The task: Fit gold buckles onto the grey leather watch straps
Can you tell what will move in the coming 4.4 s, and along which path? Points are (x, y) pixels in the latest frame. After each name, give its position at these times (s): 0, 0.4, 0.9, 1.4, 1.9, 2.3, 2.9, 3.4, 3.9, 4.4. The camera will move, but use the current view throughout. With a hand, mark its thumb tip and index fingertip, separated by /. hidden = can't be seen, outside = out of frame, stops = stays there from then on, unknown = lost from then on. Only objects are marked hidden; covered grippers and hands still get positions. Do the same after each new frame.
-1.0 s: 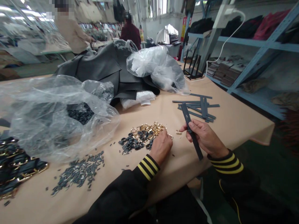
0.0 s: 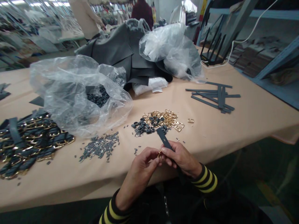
grey leather watch strap: (170, 151) (168, 151) (169, 150) (162, 159) (162, 156) (162, 157) (162, 162) (161, 156) (164, 162) (163, 165)
gold buckle: (160, 153) (160, 151) (161, 153) (145, 149) (159, 155) (158, 156) (159, 160) (160, 154) (157, 162) (149, 156)
left hand: (162, 159)/(165, 158) (156, 159)/(162, 146) (157, 160)/(163, 154) (145, 149)/(146, 148) (161, 154)/(161, 156) (156, 158)/(158, 157) (158, 156)/(160, 162) (156, 163)/(163, 155) (158, 164)/(160, 163) (155, 157)/(151, 161)
right hand: (162, 149)/(161, 154) (160, 154)/(159, 152) (159, 153)/(160, 155) (162, 159)/(158, 159) (159, 157)/(158, 151) (159, 157)/(159, 159) (159, 160)/(162, 159) (161, 154)/(164, 155) (159, 166)/(162, 165) (160, 168)/(158, 168)

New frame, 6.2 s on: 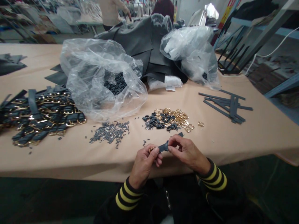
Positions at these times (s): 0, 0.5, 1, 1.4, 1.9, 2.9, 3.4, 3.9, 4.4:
grey leather watch strap: (168, 144) (170, 145) (171, 142) (171, 141) (174, 149) (172, 157) (174, 155) (166, 139) (163, 138)
gold buckle: (151, 150) (153, 151) (157, 152) (159, 152) (152, 154) (159, 156) (161, 152) (153, 143) (146, 135)
left hand: (159, 149)/(160, 153) (162, 149)/(161, 155) (165, 152)/(166, 155) (162, 150)/(166, 151) (163, 153)/(163, 156) (169, 155)/(168, 160) (168, 149)/(168, 153) (157, 135)/(156, 135) (154, 133)/(150, 127)
right hand: (169, 148)/(169, 149) (169, 148)/(166, 147) (167, 151)/(168, 149) (166, 152)/(164, 151) (179, 147)/(176, 140) (172, 156)/(176, 164) (172, 154)/(176, 160) (194, 111)/(192, 111) (208, 111)/(212, 112)

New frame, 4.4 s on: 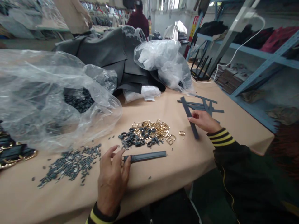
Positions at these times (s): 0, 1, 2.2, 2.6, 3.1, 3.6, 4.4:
grey leather watch strap: (190, 118) (166, 173) (154, 177) (156, 176) (172, 163) (166, 155) (163, 164)
gold buckle: hidden hidden hidden hidden (148, 141) (161, 168) (161, 168)
small grey keeper loop: hidden hidden hidden hidden hidden (150, 148) (156, 159)
left hand: (130, 158)/(126, 150) (152, 175)/(158, 179) (151, 185)/(156, 182) (155, 184)/(159, 181) (151, 149)/(153, 149) (150, 148)/(149, 152) (154, 165)/(157, 165)
right hand: (187, 119)/(191, 121) (168, 175)/(163, 177) (153, 186)/(153, 185) (156, 181)/(154, 181) (166, 159)/(168, 161) (164, 153)/(162, 160) (159, 164)/(161, 172)

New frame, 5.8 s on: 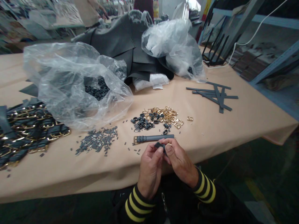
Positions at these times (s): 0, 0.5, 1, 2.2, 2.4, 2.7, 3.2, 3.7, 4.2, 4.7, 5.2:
grey leather watch strap: (163, 147) (171, 170) (177, 167) (180, 148) (182, 147) (181, 148) (172, 147) (173, 158) (171, 152) (168, 151) (167, 151)
gold buckle: (168, 145) (168, 145) (168, 145) (174, 154) (173, 148) (170, 150) (168, 150) (160, 149) (166, 152) stops
left hand: (163, 148)/(162, 146) (166, 166)/(168, 164) (163, 155)/(168, 156) (168, 156)/(178, 152) (166, 148)/(167, 147) (171, 150)/(171, 152) (166, 148)/(166, 150) (162, 147)/(161, 150) (168, 149)/(167, 151) (161, 148)/(164, 149) (164, 150)/(164, 151)
right hand: (165, 146)/(161, 144) (170, 173)/(169, 176) (179, 171)/(176, 173) (174, 149)/(175, 154) (173, 146)/(175, 151) (171, 148)/(172, 153) (172, 148)/(170, 151) (173, 158)/(169, 160) (167, 155)/(166, 152) stops

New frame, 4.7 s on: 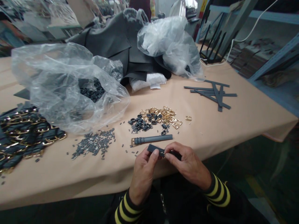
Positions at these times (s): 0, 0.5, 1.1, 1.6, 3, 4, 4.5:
grey leather watch strap: (166, 153) (166, 153) (165, 152) (167, 164) (164, 149) (165, 143) (164, 143)
gold buckle: (163, 155) (164, 152) (167, 150) (160, 161) (146, 154) (151, 156) (152, 158)
left hand: (159, 150)/(162, 151) (162, 152)/(162, 152) (161, 156)/(165, 149) (164, 166)/(162, 165) (155, 151)/(155, 158) (159, 155)/(159, 159) (160, 155)/(160, 160)
right hand: (167, 155)/(164, 156) (166, 154)/(165, 155) (165, 152)/(170, 150) (164, 164)/(166, 159) (164, 129)/(164, 132) (162, 152)/(163, 152) (162, 152)/(163, 150)

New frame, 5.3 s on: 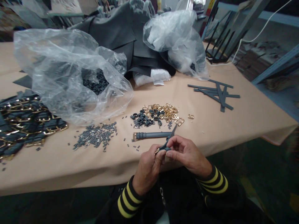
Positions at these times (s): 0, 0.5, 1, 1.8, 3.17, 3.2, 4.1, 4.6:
grey leather watch strap: (153, 135) (153, 135) (153, 135) (153, 135) (152, 154) (156, 149) (162, 133) (158, 135)
gold buckle: (135, 136) (135, 136) (135, 136) (135, 136) (139, 135) (139, 135) (141, 136) (141, 136)
grey leather watch strap: (168, 139) (170, 137) (170, 142) (165, 149) (158, 134) (156, 134) (158, 129) (158, 129)
gold buckle: (157, 151) (160, 153) (150, 150) (147, 152) (146, 133) (144, 133) (139, 131) (139, 131)
grey leather watch strap: hidden hidden hidden hidden hidden hidden (199, 91) (177, 130)
small grey keeper loop: (167, 149) (163, 152) (162, 145) (159, 149) (150, 132) (148, 131) hidden hidden
left hand: (164, 151)/(166, 151) (168, 156)/(168, 150) (161, 146)/(160, 153) (158, 148)/(157, 154) (141, 143)/(147, 139) (142, 143)/(146, 139) (146, 138)/(148, 132) (166, 143)/(174, 147)
right hand: (167, 154)/(169, 148) (164, 155)/(163, 152) (184, 125)/(181, 126) (165, 151)/(170, 156) (155, 133)/(157, 136) (153, 132)/(156, 135) (204, 93)/(203, 96) (180, 121)/(184, 124)

